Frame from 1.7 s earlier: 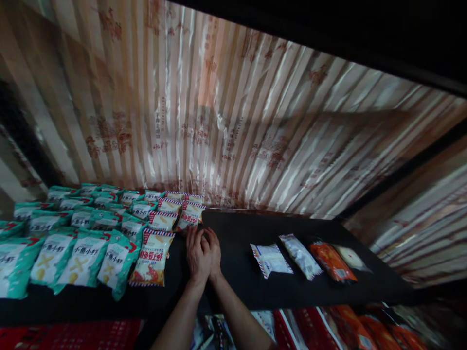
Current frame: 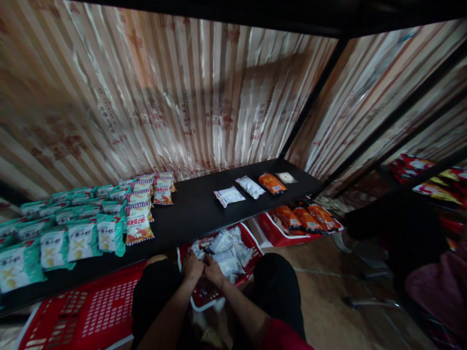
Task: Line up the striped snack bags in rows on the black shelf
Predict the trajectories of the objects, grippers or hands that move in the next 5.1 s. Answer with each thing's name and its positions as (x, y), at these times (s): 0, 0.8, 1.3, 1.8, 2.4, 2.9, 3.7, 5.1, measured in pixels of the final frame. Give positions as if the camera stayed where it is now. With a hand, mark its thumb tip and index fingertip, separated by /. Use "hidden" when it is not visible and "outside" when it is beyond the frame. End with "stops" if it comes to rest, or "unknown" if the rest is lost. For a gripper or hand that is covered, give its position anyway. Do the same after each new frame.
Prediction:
striped-edge shrimp snack bag: hidden hidden (224, 267) (221, 268) (218, 269) (225, 274) (224, 276) (210, 281)
left hand: (197, 261)/(194, 252) (206, 256)/(209, 250) (224, 290)/(223, 260) (209, 278)/(218, 257) (202, 274)/(215, 256) (213, 279)/(225, 268) (217, 286)/(222, 268) (209, 279)/(211, 269)
right hand: (203, 264)/(199, 257) (220, 251)/(218, 259) (232, 255)/(230, 261) (227, 254)/(227, 261) (224, 253)/(224, 261) (230, 249)/(222, 259) unknown

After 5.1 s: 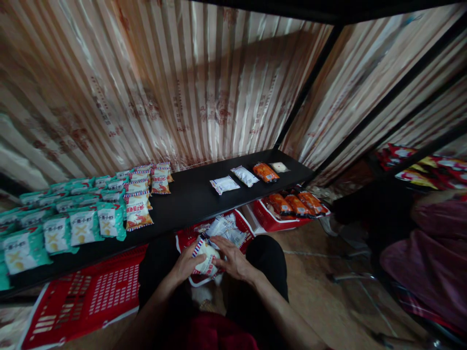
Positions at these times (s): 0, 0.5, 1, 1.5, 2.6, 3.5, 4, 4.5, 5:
striped-edge shrimp snack bag: (207, 258) (207, 258) (206, 247) (205, 237) (183, 207) (164, 187) (159, 187) stops
left hand: (206, 255)/(207, 248) (206, 247)/(207, 241) (198, 238)/(199, 232) (204, 246)/(203, 238) (178, 214)/(177, 210) (169, 197)/(161, 187) stops
right hand: (213, 262)/(209, 240) (214, 258)/(208, 246) (213, 244)/(210, 242) (211, 237)/(210, 237) (187, 214)/(188, 212) (170, 196)/(170, 194) (166, 197)/(163, 194) (171, 190)/(171, 187) (167, 184)/(166, 183)

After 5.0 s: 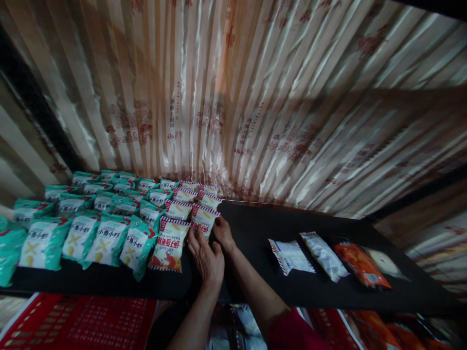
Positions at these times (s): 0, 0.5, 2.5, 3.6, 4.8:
left hand: (209, 243)/(201, 226) (209, 243)/(200, 225) (209, 242)/(200, 226) (259, 325)/(264, 323) outside
right hand: (211, 220)/(209, 217) (210, 219)/(208, 215) (216, 213)/(217, 204) unknown

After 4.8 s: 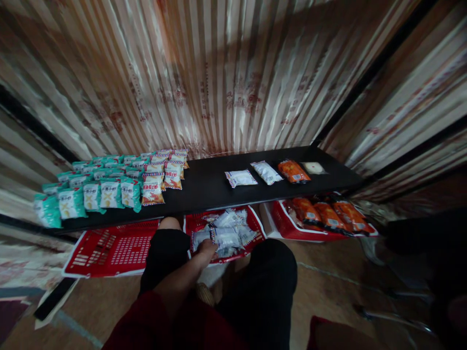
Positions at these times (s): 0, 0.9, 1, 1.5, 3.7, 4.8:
striped-edge shrimp snack bag: (225, 238) (222, 237) (222, 240) (220, 241) (213, 244) (211, 242)
left hand: (220, 243)/(217, 242) (219, 243)/(217, 243) (220, 246)/(218, 246) (210, 249)/(210, 232) (205, 251)/(210, 243) (208, 240)/(211, 232)

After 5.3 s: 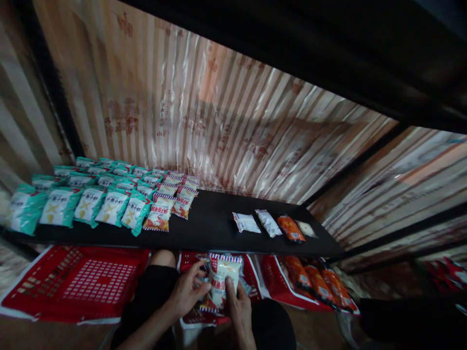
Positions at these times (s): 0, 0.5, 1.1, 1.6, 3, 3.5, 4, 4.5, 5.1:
striped-edge shrimp snack bag: (223, 282) (205, 266) (199, 247) (193, 228) (183, 211) stops
left hand: (208, 285)/(205, 264) (196, 271)/(198, 262) (188, 253)/(188, 243) (182, 237)/(183, 227) (178, 235)/(179, 222) (178, 235)/(179, 223) (177, 235)/(178, 222) (178, 236)/(181, 224) (179, 236)/(183, 224)

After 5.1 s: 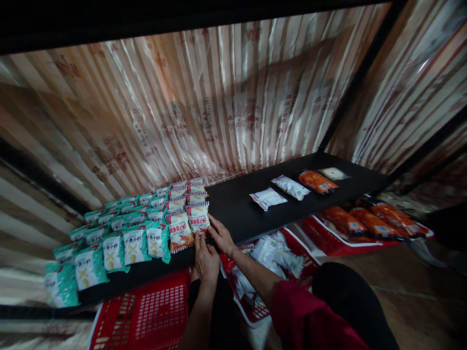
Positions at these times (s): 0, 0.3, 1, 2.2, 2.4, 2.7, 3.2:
left hand: (208, 245)/(205, 232) (205, 244)/(205, 234) (227, 259)/(233, 254) (267, 314)/(262, 307) (264, 308)/(262, 304) (265, 307)/(266, 303) (264, 301)/(263, 298)
right hand: (210, 227)/(208, 215) (213, 231)/(212, 219) (253, 263)/(246, 252) (272, 282)/(266, 280) (268, 276)/(263, 278) (265, 268)/(257, 266) (264, 265)/(252, 255)

